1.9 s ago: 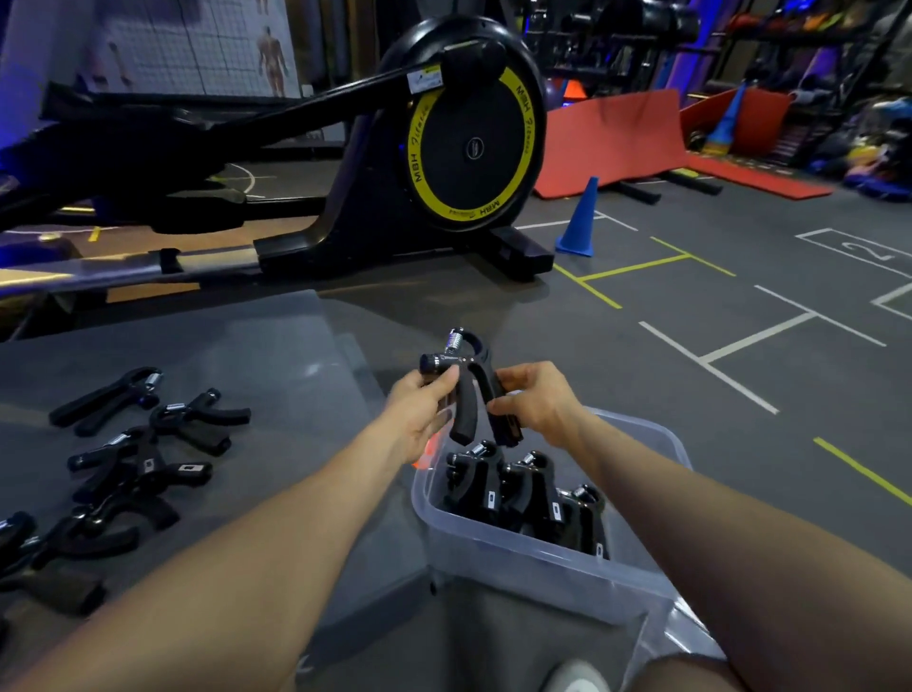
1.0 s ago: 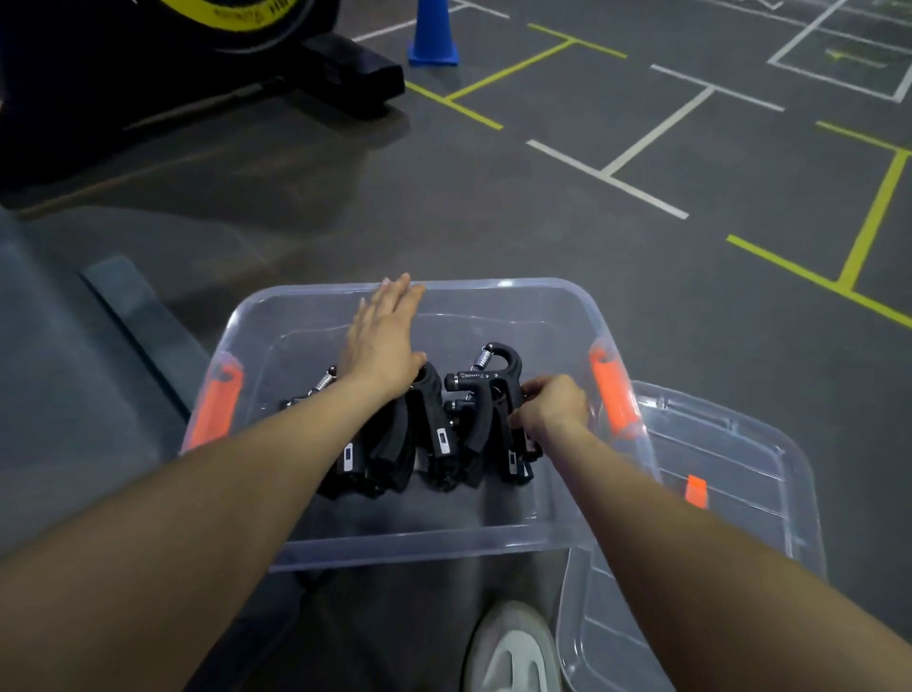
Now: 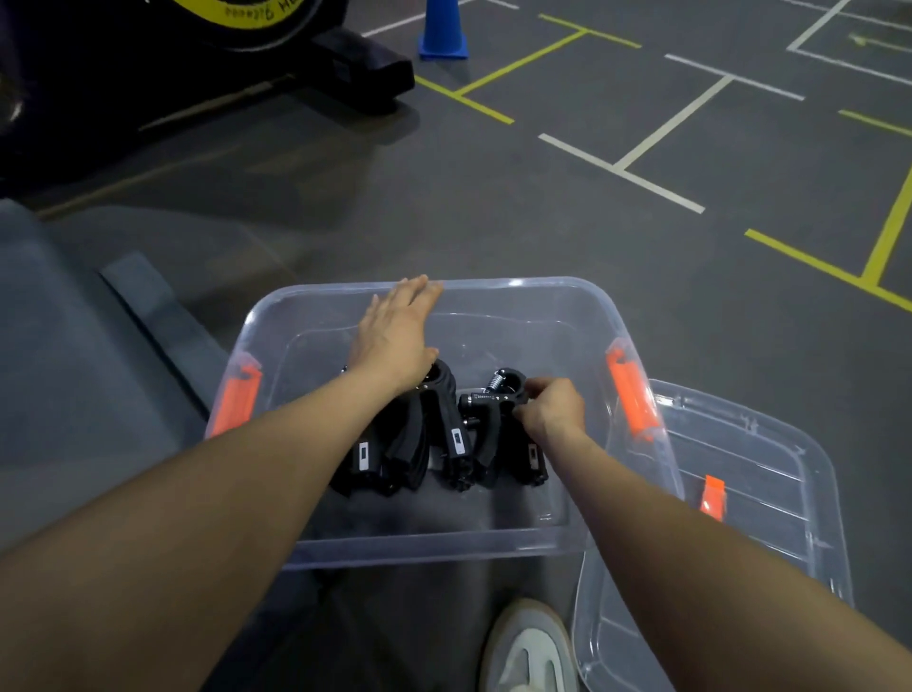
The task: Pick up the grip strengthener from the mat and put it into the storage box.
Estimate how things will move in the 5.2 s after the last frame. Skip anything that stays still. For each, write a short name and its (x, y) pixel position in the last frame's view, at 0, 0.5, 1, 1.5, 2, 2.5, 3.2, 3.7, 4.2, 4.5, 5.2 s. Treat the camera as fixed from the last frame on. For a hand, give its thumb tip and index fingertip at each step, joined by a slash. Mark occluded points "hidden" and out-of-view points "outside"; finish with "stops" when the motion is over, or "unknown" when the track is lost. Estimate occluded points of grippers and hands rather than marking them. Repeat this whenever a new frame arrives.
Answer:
black grip strengthener: (502, 421) hidden hidden hidden hidden hidden hidden (510, 458) hidden hidden hidden
black grip strengthener: hidden hidden outside outside outside hidden outside (479, 280) (511, 397) (513, 408) (504, 422)
left hand: (434, 344)/(436, 274) outside outside outside outside outside outside (444, 308)/(413, 259) (444, 351)/(432, 269) (442, 345)/(436, 267) (444, 353)/(431, 275)
right hand: (524, 412)/(518, 391) (144, 341)/(180, 302) outside outside outside outside (0, 410)/outside (530, 313)/(529, 289) (530, 412)/(535, 401) (525, 421)/(530, 415) (511, 411)/(522, 388)

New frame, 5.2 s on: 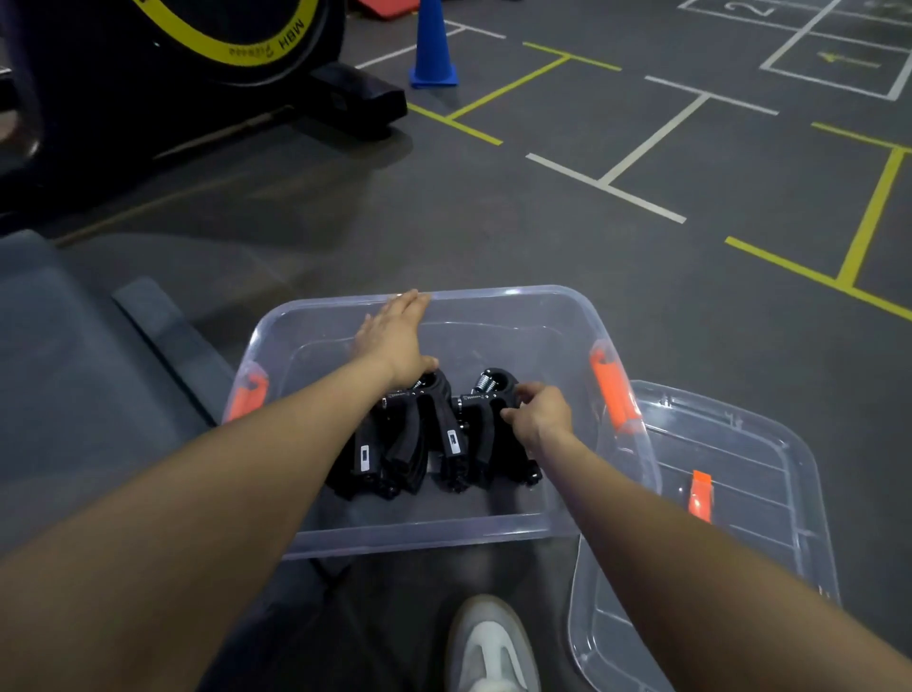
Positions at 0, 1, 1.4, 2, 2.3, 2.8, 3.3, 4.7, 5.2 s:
black grip strengthener: (496, 421) hidden hidden hidden hidden hidden (480, 481) hidden hidden
black grip strengthener: outside outside outside outside outside outside (264, 338) (501, 409) (486, 423)
left hand: (438, 358)/(424, 286) outside outside outside outside (32, 456)/outside (297, 388)/(291, 385) (457, 453)/(440, 394) (419, 438)/(405, 386)
right hand: (502, 411)/(513, 390) outside outside outside outside (29, 394)/outside (299, 337)/(302, 315) (530, 425)/(524, 413) (482, 399)/(485, 369)

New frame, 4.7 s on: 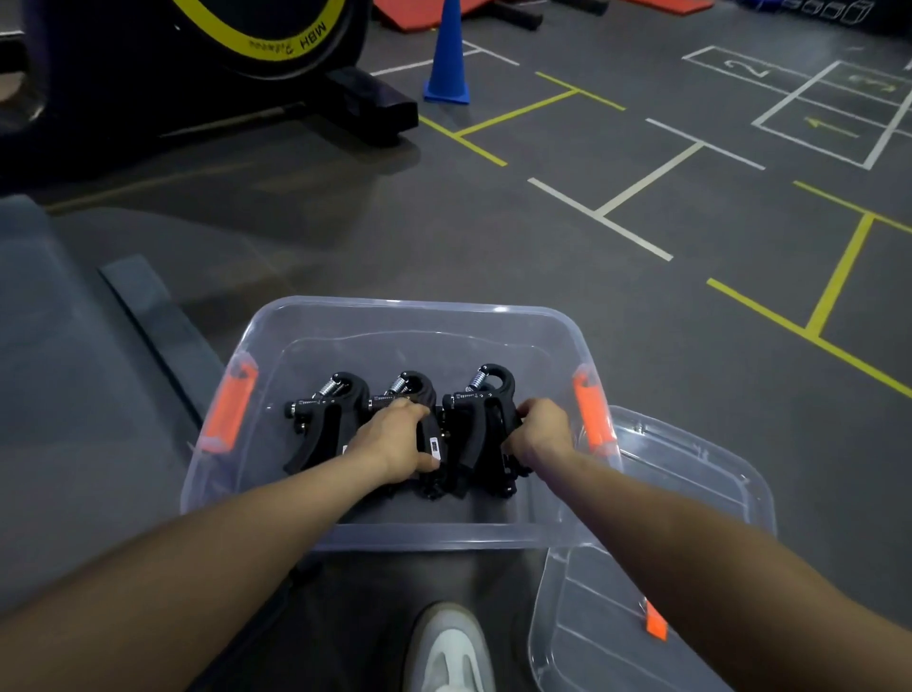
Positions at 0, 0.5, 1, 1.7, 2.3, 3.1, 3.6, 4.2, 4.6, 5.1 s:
black grip strengthener: (484, 421) (472, 432) (457, 406) stops
black grip strengthener: outside outside outside outside outside outside outside outside (91, 376) (309, 416)
left hand: (438, 461)/(426, 401) (402, 442)/(393, 390) outside outside outside outside outside (37, 444)/(56, 412) (154, 397)/(185, 366) (231, 392)/(233, 352)
right hand: (510, 439)/(505, 427) (467, 410)/(472, 381) (49, 460)/(92, 411) outside outside outside outside (84, 401)/(108, 342) (200, 408)/(211, 351) (341, 441)/(360, 410)

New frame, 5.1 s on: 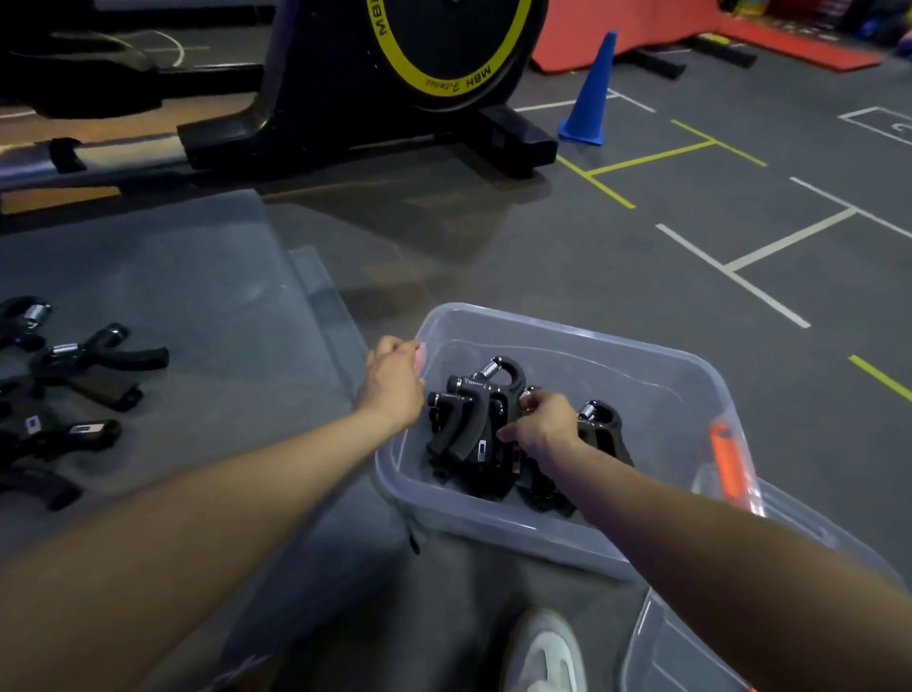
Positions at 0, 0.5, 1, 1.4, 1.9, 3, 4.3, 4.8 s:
black grip strengthener: (487, 407) (462, 413) stops
black grip strengthener: (20, 417) (20, 417) (20, 417) (20, 417) (16, 416) (181, 286) (532, 422) (528, 429)
left hand: (414, 374)/(417, 341) (415, 381)/(411, 346) (405, 388)/(398, 349) (234, 395)/(221, 359) outside (150, 353)/(150, 345) (463, 396)/(436, 338) (466, 397)/(428, 332)
right hand: (490, 436)/(510, 412) (476, 423)/(485, 403) (475, 400)/(489, 377) (334, 344)/(356, 322) (93, 428)/(122, 395) (203, 305)/(241, 284) (555, 432)/(552, 414) (555, 437)/(552, 423)

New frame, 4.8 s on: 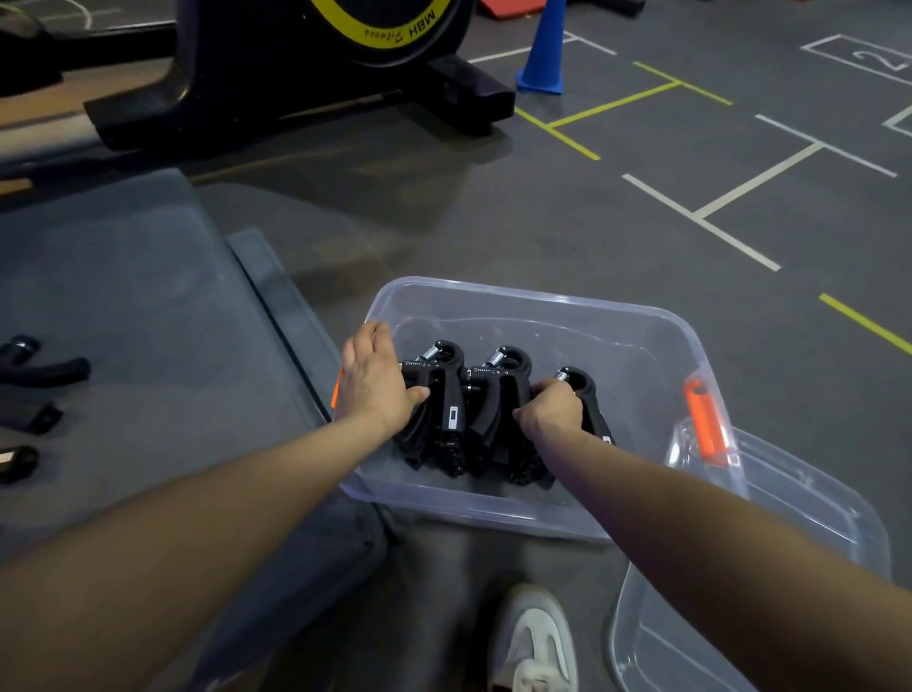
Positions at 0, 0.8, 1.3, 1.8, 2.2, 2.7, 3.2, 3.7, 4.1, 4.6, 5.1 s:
black grip strengthener: outside outside outside outside outside (302, 327) (533, 376) (571, 407) (574, 410) (570, 385) (570, 385)
left hand: (426, 379)/(377, 313) (99, 429)/(62, 396) outside outside outside (265, 363)/(241, 322) (460, 389)/(449, 337) (513, 344)/(511, 282) (514, 346)/(511, 283) (399, 307)/(387, 268) (50, 385)/(20, 353)
right hand: (526, 410)/(522, 396) (161, 385)/(194, 342) outside/(3, 431) outside (35, 435)/(6, 407) (357, 358)/(341, 332) (556, 394)/(560, 382) (598, 425)/(593, 411) (595, 425)/(600, 412) (470, 333)/(484, 311) (152, 368)/(183, 331)

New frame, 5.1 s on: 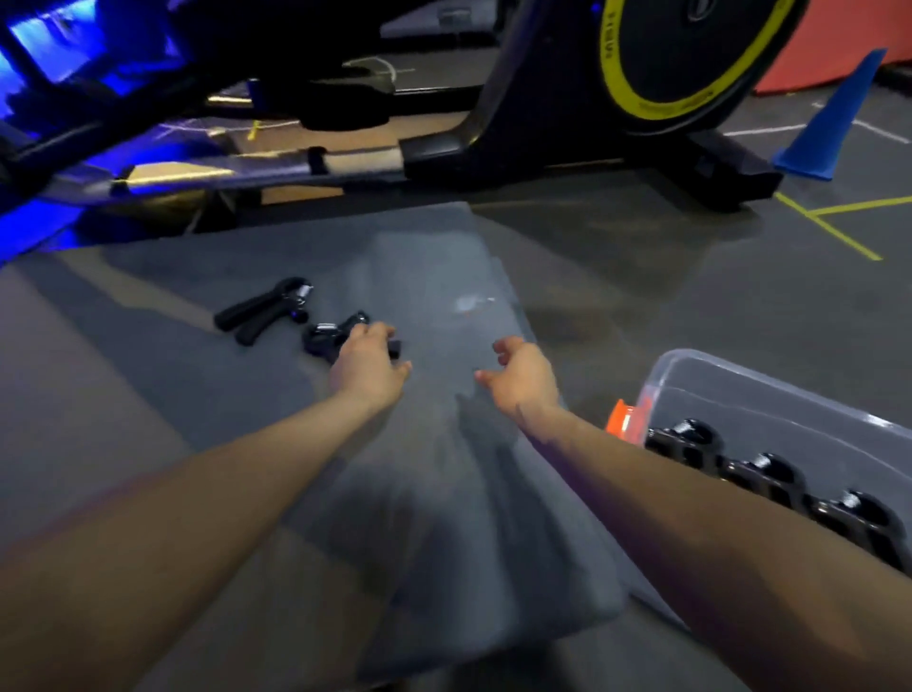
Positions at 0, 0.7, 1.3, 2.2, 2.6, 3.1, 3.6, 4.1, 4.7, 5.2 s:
black grip strengthener: (339, 338) (348, 343) (489, 324) (740, 360) (777, 378) (718, 475) (693, 470) (679, 457) (679, 457) hidden
left hand: (409, 362)/(391, 332) (370, 362)/(320, 363) (479, 354)/(477, 352) (682, 418)/(673, 390) (726, 437)/(709, 408) (635, 445)/(638, 415) (630, 454)/(642, 406) (591, 405)/(577, 376) (310, 339)/(293, 314) (274, 329)/(257, 305)
right hand: (474, 371)/(493, 345) (440, 362)/(458, 343) (536, 340)/(538, 347) (745, 371)/(768, 356) (763, 435)/(782, 416) (735, 507)/(746, 498) (713, 485)/(719, 476) (657, 383)/(672, 359) (375, 334)/(395, 315) (331, 332)/(348, 310)

